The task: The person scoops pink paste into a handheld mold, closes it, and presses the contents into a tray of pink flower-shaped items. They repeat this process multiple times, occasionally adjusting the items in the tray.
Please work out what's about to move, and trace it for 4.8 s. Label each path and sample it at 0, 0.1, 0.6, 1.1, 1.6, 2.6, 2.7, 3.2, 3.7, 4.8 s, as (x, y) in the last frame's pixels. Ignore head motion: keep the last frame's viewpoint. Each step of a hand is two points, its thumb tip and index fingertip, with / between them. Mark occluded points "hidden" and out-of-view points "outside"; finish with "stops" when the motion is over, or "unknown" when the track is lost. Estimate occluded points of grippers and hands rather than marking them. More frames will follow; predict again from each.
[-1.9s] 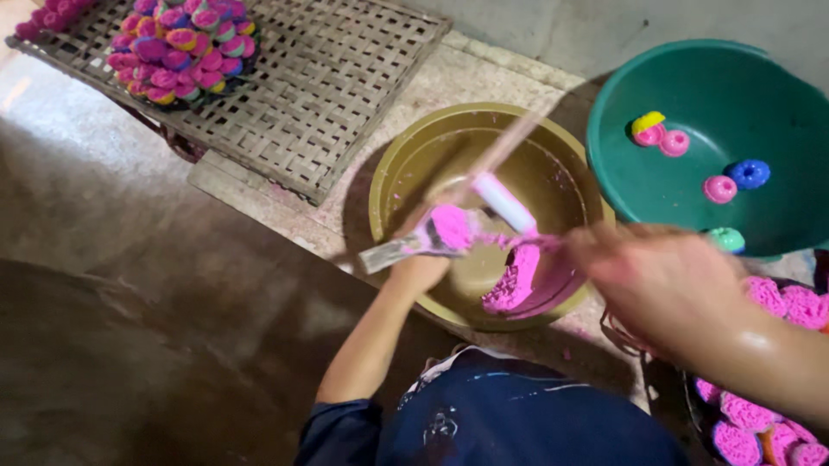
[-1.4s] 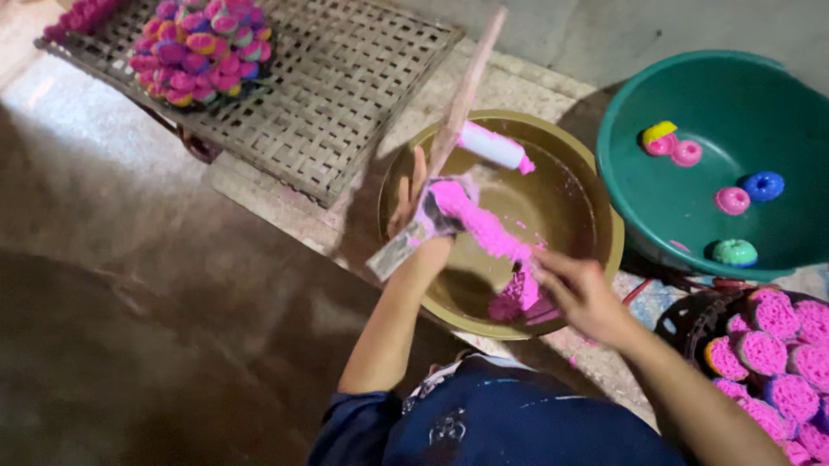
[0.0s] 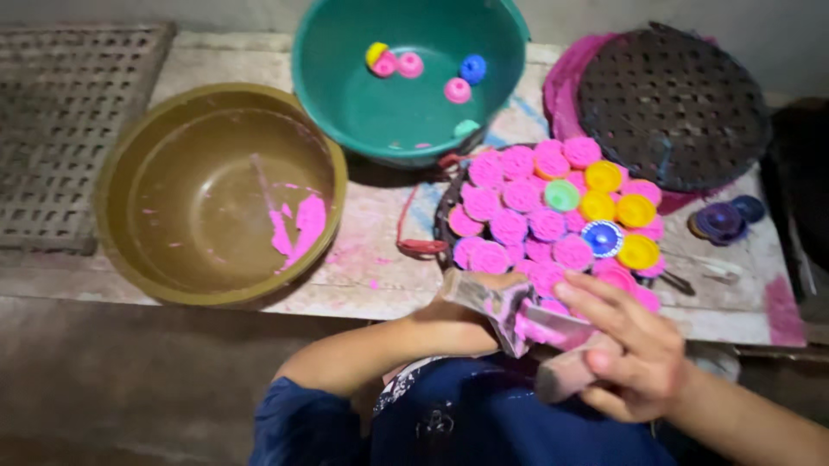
wooden hand press with brass cylinder: (534, 330) (569, 333) (661, 278) (797, 289) (767, 287) (571, 237) (567, 237) (557, 234) (556, 229) (597, 224)
round tray of pink-filled molds: (551, 227) (551, 227) (551, 227) (544, 243) (541, 240) (553, 214) stops
left hand: (531, 340)/(530, 307) (561, 345)/(568, 314) (543, 269)/(534, 214) (463, 274)/(445, 241) (467, 178)/(479, 159) (478, 153)/(506, 157) (472, 159)/(499, 163) (472, 153)/(495, 161) (481, 148)/(502, 156) (504, 260)/(514, 230)
right hand: (578, 371)/(591, 336) (602, 365)/(622, 325) (670, 370)/(650, 299) (742, 355)/(724, 287) (722, 355)/(698, 300) (630, 261)/(604, 305) (620, 265)/(599, 310) (602, 269)/(591, 310) (603, 259)/(599, 306) (644, 259)/(615, 277)

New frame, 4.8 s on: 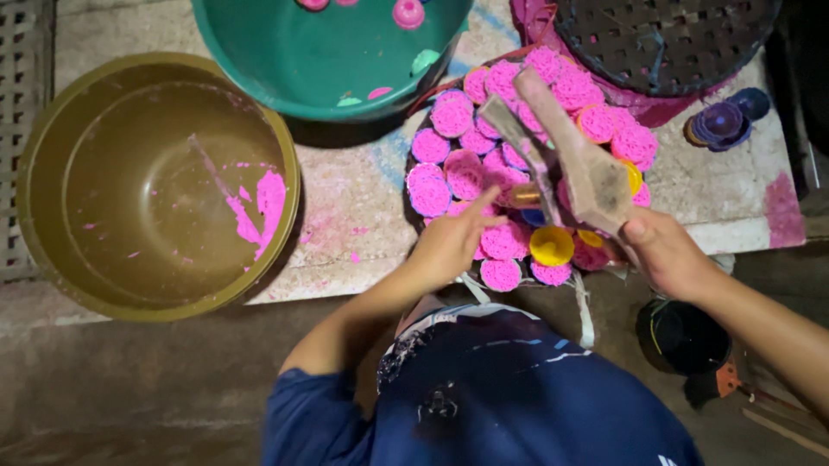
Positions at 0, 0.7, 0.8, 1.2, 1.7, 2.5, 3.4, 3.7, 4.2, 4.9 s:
wooden hand press with brass cylinder: (580, 181) (706, 169) (715, 175) (729, 186) (635, 192) (589, 197) (590, 193) (596, 200) (623, 194) (529, 335)
left hand: (481, 233)/(487, 196) (535, 202)/(539, 203) (539, 201)/(542, 201) (541, 201)/(537, 201) (536, 128)/(585, 108) (481, 115)/(506, 141) (495, 116)/(514, 138) (500, 116)/(520, 143) (527, 196)/(538, 196) (606, 347)/(648, 298)
right hand: (636, 221)/(603, 236) (783, 224)/(684, 225) (791, 231)/(689, 229) (800, 246)/(687, 235) (697, 233)/(656, 270) (635, 213)/(642, 250) (642, 210)/(642, 238) (647, 215)/(650, 248) (684, 224)/(672, 261) (638, 371)/(645, 294)

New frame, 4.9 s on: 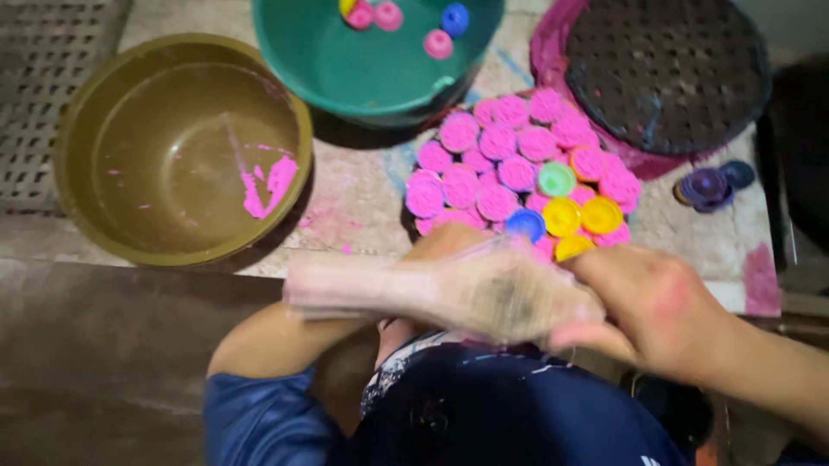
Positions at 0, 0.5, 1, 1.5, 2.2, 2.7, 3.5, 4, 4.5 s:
wooden hand press with brass cylinder: (479, 291) (300, 389) (136, 239) (121, 250) (102, 249) (61, 244) (114, 201) (61, 187) (55, 175)
thin spatula stick: (241, 162) (241, 162) (241, 162) (262, 155) (280, 213) (240, 197) (180, 197) (124, 196) (158, 197)
left hand: (537, 305)/(567, 255) (273, 374)/(299, 359) (143, 308)/(158, 291) (140, 247)/(135, 237) (118, 238)/(103, 227) (88, 234)/(62, 224) (123, 215)/(112, 190) (69, 193)/(33, 173) (76, 189)/(0, 154)
right hand: (571, 344)/(590, 281) (296, 400)/(337, 355) (114, 138)/(67, 138) (232, 186)/(241, 185) (262, 219)/(270, 211) (230, 213)/(235, 205) (91, 205)/(87, 196) (72, 216)/(41, 191) (140, 221)/(132, 197)

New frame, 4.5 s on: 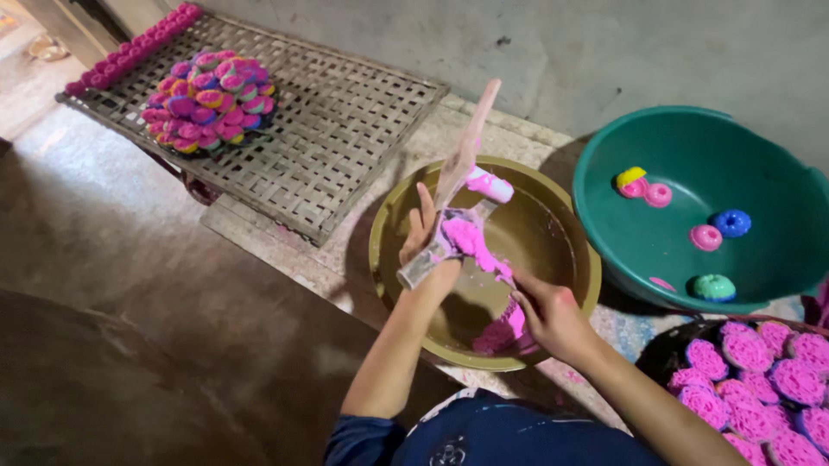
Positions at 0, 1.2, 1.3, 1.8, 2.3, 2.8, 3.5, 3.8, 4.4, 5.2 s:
wooden hand press with brass cylinder: (456, 220) (462, 252) (437, 238) (422, 204) (689, 344) outside outside outside outside outside
thin spatula stick: (495, 265) (508, 276) (500, 257) (490, 287) (552, 255) stops
round tray of pink-filled molds: (751, 395) (751, 395) (751, 395) (751, 395) (751, 395) (751, 395) outside (794, 419) (807, 429) outside
left hand: (462, 237)/(429, 186) (468, 264)/(464, 236) (458, 251)/(446, 220) (435, 213)/(405, 184) (611, 390)/(630, 374) outside (727, 463)/(684, 403) (664, 431)/(644, 378) (693, 329)/(708, 311) outside
right hand: (514, 295)/(512, 269) (547, 293)/(537, 282) (566, 291)/(552, 274) (526, 312)/(521, 293) (824, 347)/(777, 264) outside outside outside outside outside

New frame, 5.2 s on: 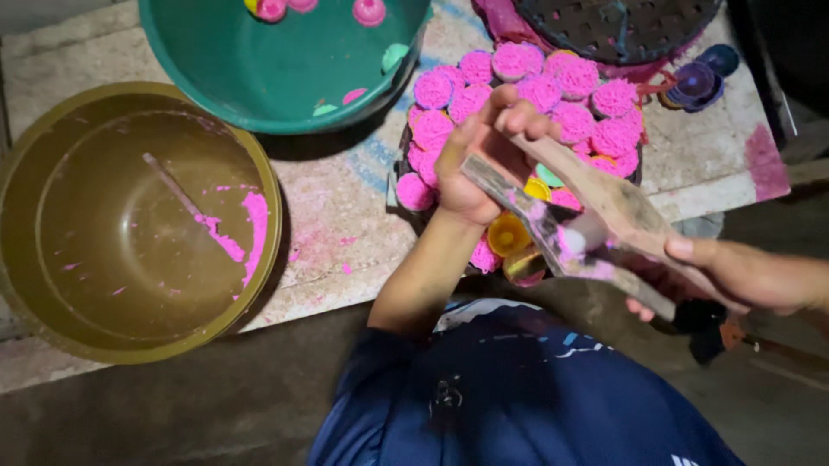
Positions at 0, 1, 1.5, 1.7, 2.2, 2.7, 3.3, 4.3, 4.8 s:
wooden hand press with brass cylinder: (593, 227) (555, 186) (554, 180) (544, 178) (563, 179) (570, 150) (512, 147) (505, 142) (525, 128)
left hand: (462, 122)/(512, 101) (434, 108)/(460, 116) (434, 97)/(459, 107) (431, 93)/(454, 104) (485, 135)/(509, 141) (488, 168)/(486, 124) (404, 97)/(415, 112) (389, 87)/(415, 105) (449, 132)/(462, 152)
right hand: (657, 240)/(604, 264) (607, 205)/(614, 249) (598, 200)/(611, 246) (598, 198)/(608, 244) (618, 205)/(618, 238) (635, 180)/(615, 230) (552, 150)/(580, 194) (551, 141)/(569, 166) (580, 143)/(586, 174)

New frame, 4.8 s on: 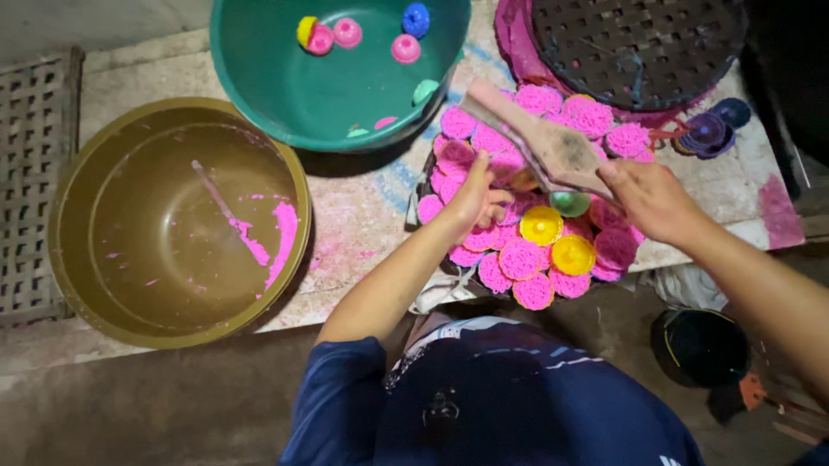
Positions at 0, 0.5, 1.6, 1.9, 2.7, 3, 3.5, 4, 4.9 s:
wooden hand press with brass cylinder: (554, 151) (626, 181) (738, 225) (600, 299) outside (82, 373) (123, 314) (146, 336) (168, 332)
thin spatula stick: (229, 214) (229, 214) (229, 214) (229, 214) (229, 214) (229, 214) (237, 231) (297, 219) (311, 243)
left hand: (481, 150)/(491, 171) (502, 231)/(505, 223) (505, 216)/(514, 203) (564, 322)/(584, 290) outside (3, 449)/(105, 379) outside (204, 375)/(206, 360) (213, 368)/(218, 353)
right hand: (607, 169)/(611, 199) (666, 232)/(619, 236) (760, 293)/(692, 291) (642, 345)/(639, 317) outside (197, 293)/(166, 294) (168, 253)/(148, 251) (245, 232)/(256, 229) (258, 261)/(271, 264)

